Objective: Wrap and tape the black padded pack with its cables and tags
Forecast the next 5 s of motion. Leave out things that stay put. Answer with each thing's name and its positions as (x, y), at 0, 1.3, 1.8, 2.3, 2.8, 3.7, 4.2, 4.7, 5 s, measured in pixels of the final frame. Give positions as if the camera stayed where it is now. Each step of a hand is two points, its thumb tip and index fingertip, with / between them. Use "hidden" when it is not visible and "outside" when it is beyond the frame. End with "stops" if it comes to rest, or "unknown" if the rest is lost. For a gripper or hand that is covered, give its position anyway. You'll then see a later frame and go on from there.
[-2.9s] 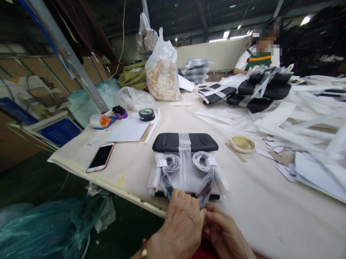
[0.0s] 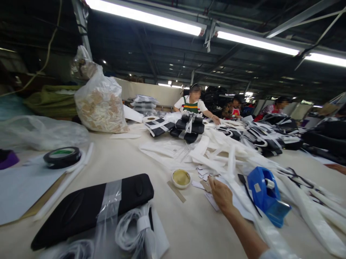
black padded pack with plastic-wrapped cables: (105, 227) hidden (106, 247) (106, 242) (106, 243) stops
small brown and white cardboard tag: (208, 185) (210, 190) (184, 231) outside outside outside hidden hidden hidden
right hand: (208, 180)/(209, 187) (213, 193)/(210, 199) unknown

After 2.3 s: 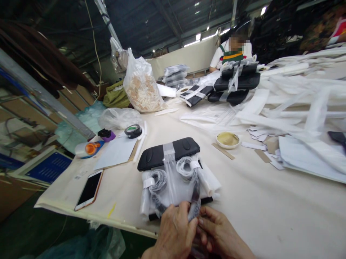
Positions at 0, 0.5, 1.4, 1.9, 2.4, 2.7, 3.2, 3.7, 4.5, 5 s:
small brown and white cardboard tag: (196, 219) (189, 209) (189, 209) hidden hidden hidden hidden (194, 208) stops
left hand: (189, 218)/(192, 212) (190, 217)/(187, 212) (191, 218)/(190, 214) (192, 218)/(193, 217) (193, 216)/(195, 216) (192, 214)/(195, 213) (191, 212)/(196, 213) (190, 214)/(197, 216) (191, 214)/(197, 212) (193, 220)/(199, 214)
right hand: (196, 215)/(195, 220) (190, 213)/(191, 215) (192, 212)/(194, 214) (193, 212)/(194, 213) (195, 210)/(197, 213) (193, 209)/(195, 214) (198, 215)/(196, 214) (198, 211)/(196, 215) (198, 211)/(198, 217) (196, 209)/(200, 218)

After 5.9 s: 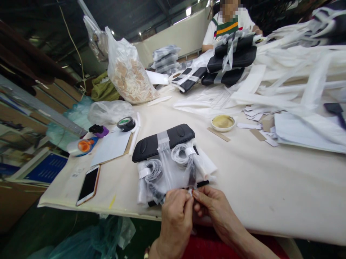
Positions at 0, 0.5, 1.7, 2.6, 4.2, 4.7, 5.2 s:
right hand: (192, 189)/(194, 199) (196, 199)/(195, 201) (198, 199)/(195, 203) (194, 193)/(197, 201) unknown

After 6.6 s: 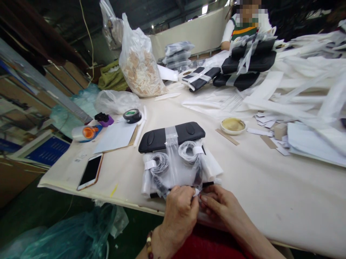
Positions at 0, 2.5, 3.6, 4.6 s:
black padded pack with plastic-wrapped cables: (176, 160) (186, 167) stops
small brown and white cardboard tag: (196, 192) (229, 180) (234, 182) (234, 183)
left hand: (190, 195)/(194, 201) (210, 227)/(217, 226) (219, 197)/(214, 205) (222, 197)/(219, 204)
right hand: (201, 195)/(201, 197) (232, 177)/(236, 192) (234, 202)/(224, 200) (230, 203)/(233, 211)

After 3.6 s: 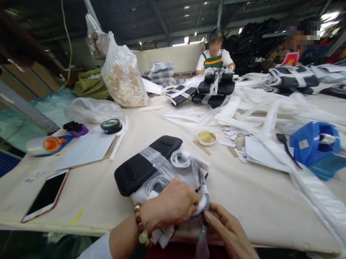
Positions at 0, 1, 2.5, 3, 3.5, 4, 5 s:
small brown and white cardboard tag: hidden hidden hidden (245, 147) (224, 199) (213, 206) (220, 201)
right hand: (205, 210)/(199, 208) (202, 211)/(206, 218) unknown

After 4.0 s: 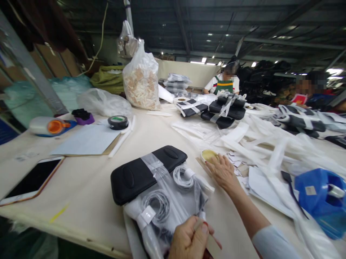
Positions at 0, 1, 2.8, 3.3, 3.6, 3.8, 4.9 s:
small brown and white cardboard tag: (211, 241) (218, 235) hidden (182, 257) (180, 255) (180, 254) hidden
left hand: (208, 219)/(210, 234) (229, 248)/(222, 245) (183, 243)/(181, 244) (177, 239)/(173, 248) (178, 236)/(176, 244) (177, 235)/(175, 243) (174, 235)/(179, 238)
right hand: (209, 163)/(210, 159) (223, 247)/outside unknown

